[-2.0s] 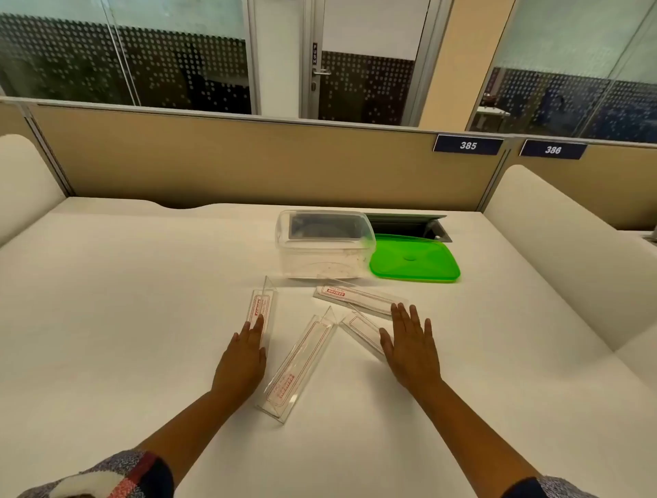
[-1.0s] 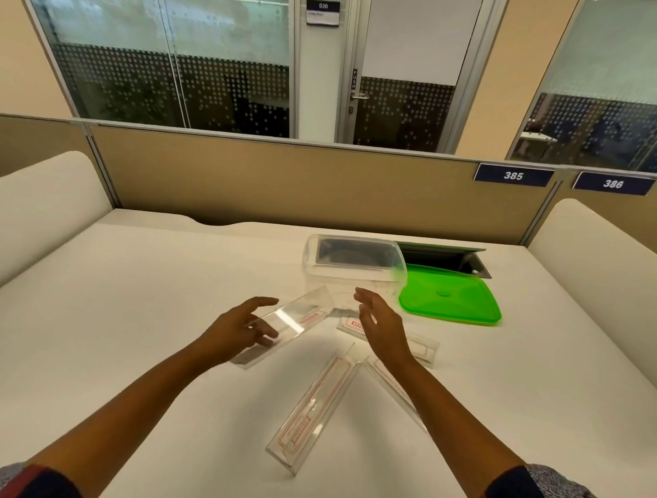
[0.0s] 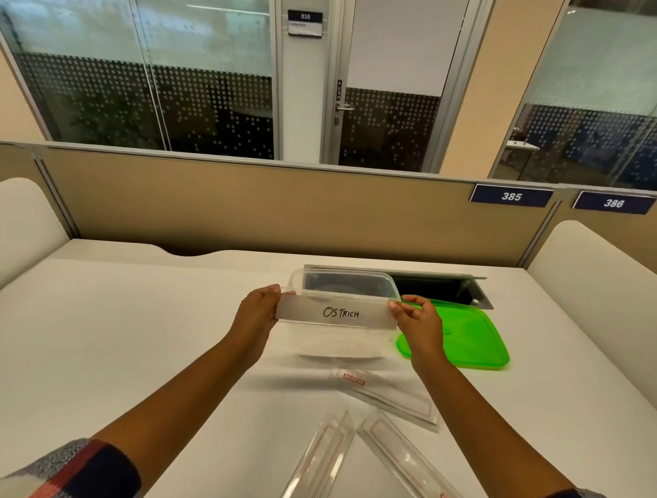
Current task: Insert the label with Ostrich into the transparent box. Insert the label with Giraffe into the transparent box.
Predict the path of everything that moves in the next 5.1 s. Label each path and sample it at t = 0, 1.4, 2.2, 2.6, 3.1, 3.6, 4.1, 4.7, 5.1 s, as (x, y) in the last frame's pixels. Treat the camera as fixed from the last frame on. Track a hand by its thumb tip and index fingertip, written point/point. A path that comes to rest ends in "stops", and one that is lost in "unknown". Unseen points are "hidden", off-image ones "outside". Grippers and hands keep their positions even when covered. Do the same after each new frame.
clear acrylic label marked Giraffe: (321, 460) (321, 460) (321, 460) (304, 480) (300, 476) (297, 479) (291, 465) (290, 465) (299, 424)
left hand: (275, 290)/(290, 295) (302, 299)/(284, 288) (298, 416)/(302, 404) outside outside outside outside outside (234, 485)/(229, 480)
right hand: (391, 302)/(401, 299) (387, 297)/(398, 295) (379, 385)/(370, 372) (374, 432)/(355, 393) (361, 438)/(348, 400) (368, 463)/(350, 424) (367, 463)/(355, 420) (354, 468)/(343, 427) (368, 452)/(355, 412)

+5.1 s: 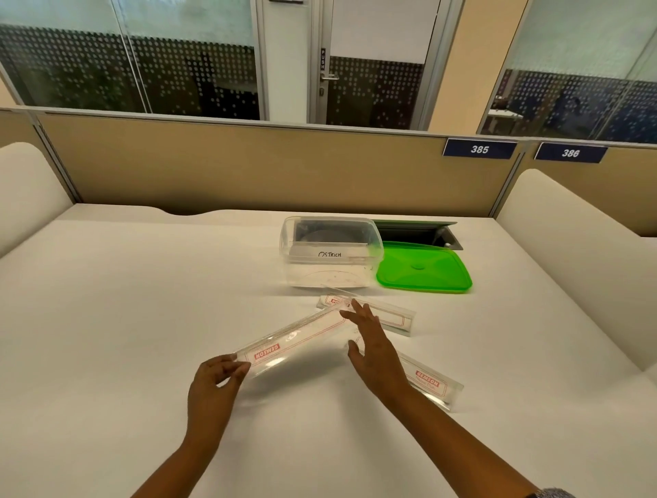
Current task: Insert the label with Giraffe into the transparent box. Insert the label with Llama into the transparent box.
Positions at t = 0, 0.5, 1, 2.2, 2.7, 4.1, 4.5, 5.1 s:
clear acrylic label marked Giraffe: (296, 338) (308, 304) (325, 253) (332, 242) (332, 254) stops
clear acrylic label marked Llama: (415, 375) (415, 375) (415, 375) (415, 375) (415, 375) (415, 375) (395, 364) (376, 365)
left hand: (246, 363)/(242, 359) (253, 306)/(254, 299) (273, 254)/(269, 242) (290, 236)/(290, 215) (298, 247)/(296, 222) (338, 357)/(333, 330) (339, 363)/(333, 331) (327, 360)/(325, 333)
right hand: (350, 339)/(339, 310) (371, 317)/(362, 284) (379, 259)/(382, 246) (379, 233)/(371, 219) (375, 241)/(370, 223) (445, 350)/(442, 341) (439, 374)/(441, 371) (405, 385)/(427, 352)

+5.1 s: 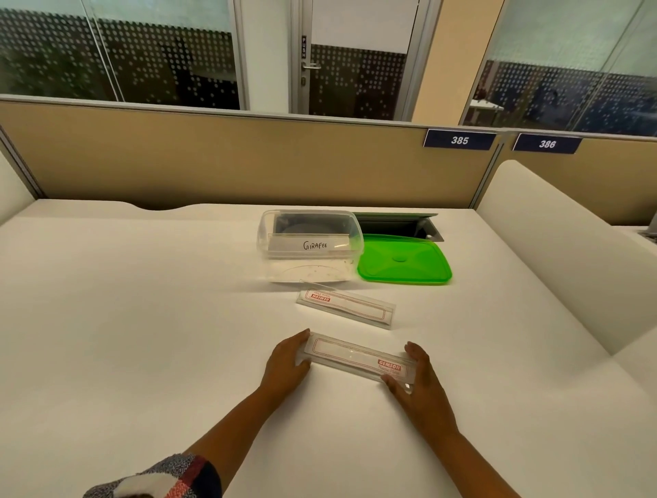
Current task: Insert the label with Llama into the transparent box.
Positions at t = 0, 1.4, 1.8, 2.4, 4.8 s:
clear acrylic label marked Llama: (357, 359) (323, 289) (318, 230) (311, 239) (313, 264)
left hand: (306, 356)/(305, 329) (266, 272)/(264, 283) (264, 222)/(264, 223) (266, 232)/(262, 233) (272, 249)/(264, 256)
right hand: (385, 379)/(407, 345) (363, 300)/(368, 275) (360, 231)/(375, 232) (352, 224)/(356, 225) (354, 249)/(359, 256)

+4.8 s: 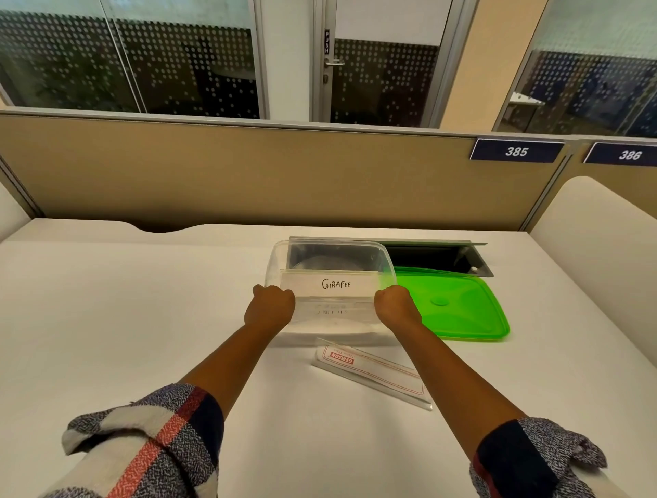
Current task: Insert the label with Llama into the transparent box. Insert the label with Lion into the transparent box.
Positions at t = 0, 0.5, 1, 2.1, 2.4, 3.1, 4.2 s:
clear acrylic label marked Lion: (374, 374) (374, 374) (374, 374) (374, 374) (374, 374) (374, 374) (352, 404)
left hand: (283, 294)/(273, 299) (284, 292)/(273, 295) (282, 295)/(274, 303) (263, 428)/(254, 389) (269, 447)/(264, 406) (267, 456)/(265, 407) (253, 445)/(259, 411)
right hand: (384, 294)/(390, 300) (381, 293)/(386, 301) (385, 292)/(390, 300) (409, 441)/(428, 392) (391, 460)/(405, 414) (424, 434)/(448, 406) (420, 403)/(414, 405)

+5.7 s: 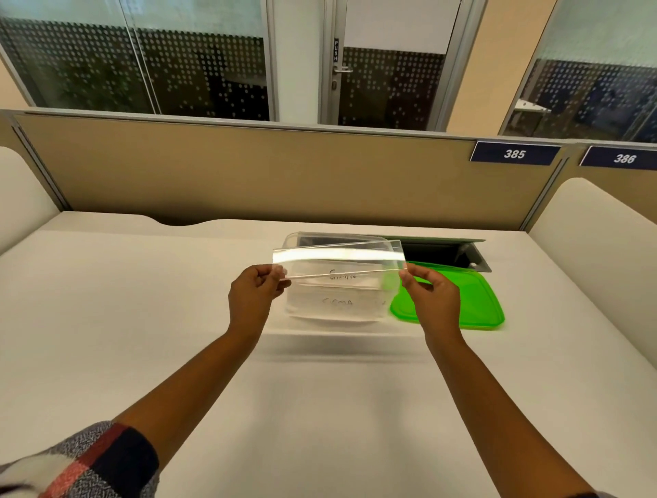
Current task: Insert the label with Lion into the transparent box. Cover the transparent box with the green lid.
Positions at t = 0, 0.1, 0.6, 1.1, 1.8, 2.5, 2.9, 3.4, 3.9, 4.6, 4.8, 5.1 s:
clear acrylic label marked Lion: (340, 260) (340, 250) (336, 275) (335, 283) (335, 297) (335, 303) stops
green plastic lid: (451, 297) (451, 297) (451, 297) (451, 297) (451, 297) (451, 297) (451, 297) (451, 297) (451, 297) (451, 297) (451, 297) (457, 311)
left hand: (279, 265)/(279, 266) (281, 255)/(278, 253) (281, 262)/(275, 262) (282, 273)/(276, 263) (285, 281)/(273, 274) (291, 277)/(280, 257) (296, 338)/(290, 308) (282, 390)/(279, 357) (282, 400)/(280, 363) (287, 397)/(280, 364) (287, 396)/(280, 363) (281, 404)/(280, 361)
right hand: (401, 270)/(404, 266) (399, 261)/(402, 258) (388, 271)/(391, 275) (395, 274)/(394, 282) (388, 279)/(391, 290) (383, 283)/(391, 263) (373, 335)/(377, 306) (371, 388)/(374, 356) (365, 397)/(375, 361) (398, 348)/(411, 325) (411, 338)/(418, 316) (447, 358)/(441, 352)

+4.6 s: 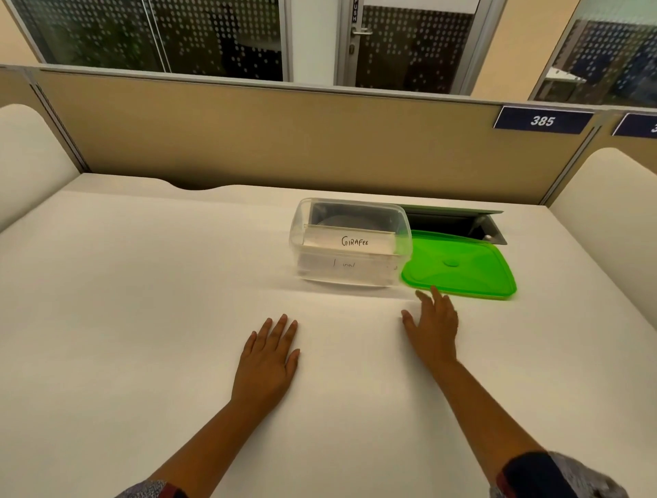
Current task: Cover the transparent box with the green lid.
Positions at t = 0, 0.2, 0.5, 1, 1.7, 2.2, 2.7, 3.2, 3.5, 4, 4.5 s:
green plastic lid: (456, 265) (456, 265) (468, 279) (490, 293) (425, 321) (371, 283) (365, 249) (362, 224) (354, 225) stops
left hand: (299, 347)/(293, 319) (299, 347)/(293, 319) (293, 352)/(292, 316) (297, 350)/(295, 321) (350, 328)/(344, 300) (295, 290)/(297, 288) (296, 237)/(296, 225) (306, 195)/(303, 198) (302, 195)/(298, 206) (298, 205)/(291, 225) (295, 204)/(288, 216)
right hand: (407, 310)/(421, 289) (421, 303)/(428, 282) (455, 322)/(450, 317) (473, 309)/(462, 304) (389, 308)/(379, 299) (439, 262)/(446, 244) (428, 235)/(442, 215) (413, 208)/(415, 212) (405, 209)/(407, 223) (403, 207)/(408, 214) (406, 206)/(412, 220)

